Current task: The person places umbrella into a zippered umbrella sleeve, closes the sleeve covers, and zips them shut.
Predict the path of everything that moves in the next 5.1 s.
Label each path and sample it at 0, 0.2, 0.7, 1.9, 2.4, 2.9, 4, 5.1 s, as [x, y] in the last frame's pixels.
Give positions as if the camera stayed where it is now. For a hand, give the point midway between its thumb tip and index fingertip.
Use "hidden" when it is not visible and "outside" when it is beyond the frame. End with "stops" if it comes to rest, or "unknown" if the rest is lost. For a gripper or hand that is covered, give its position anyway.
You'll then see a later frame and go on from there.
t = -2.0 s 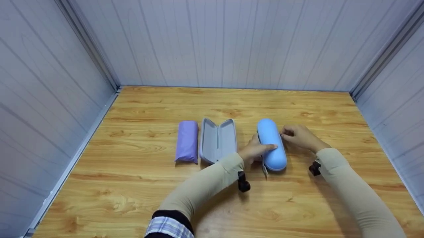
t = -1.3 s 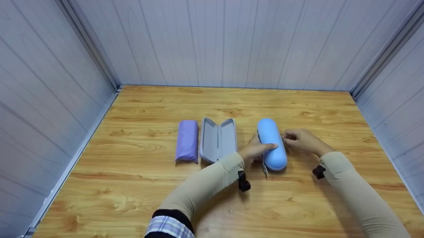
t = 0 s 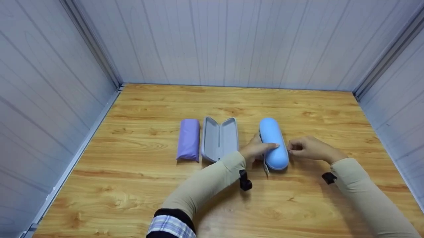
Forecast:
right hand: [288, 152] [290, 155] [291, 159] [289, 161] [290, 166] [287, 170] stops

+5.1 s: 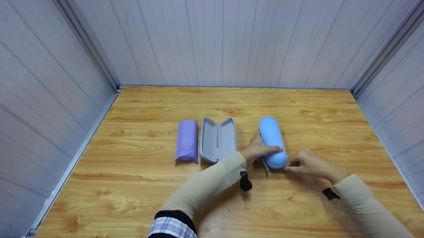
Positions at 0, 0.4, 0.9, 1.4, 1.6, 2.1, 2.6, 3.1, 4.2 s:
right hand: [284, 170] [282, 171] [276, 173] [277, 173] [279, 171] [285, 163] [281, 139] [278, 128] [275, 130]

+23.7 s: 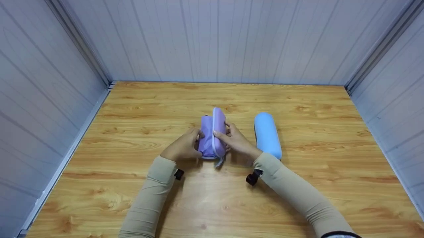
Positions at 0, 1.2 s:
right hand: [217, 125] [212, 133]

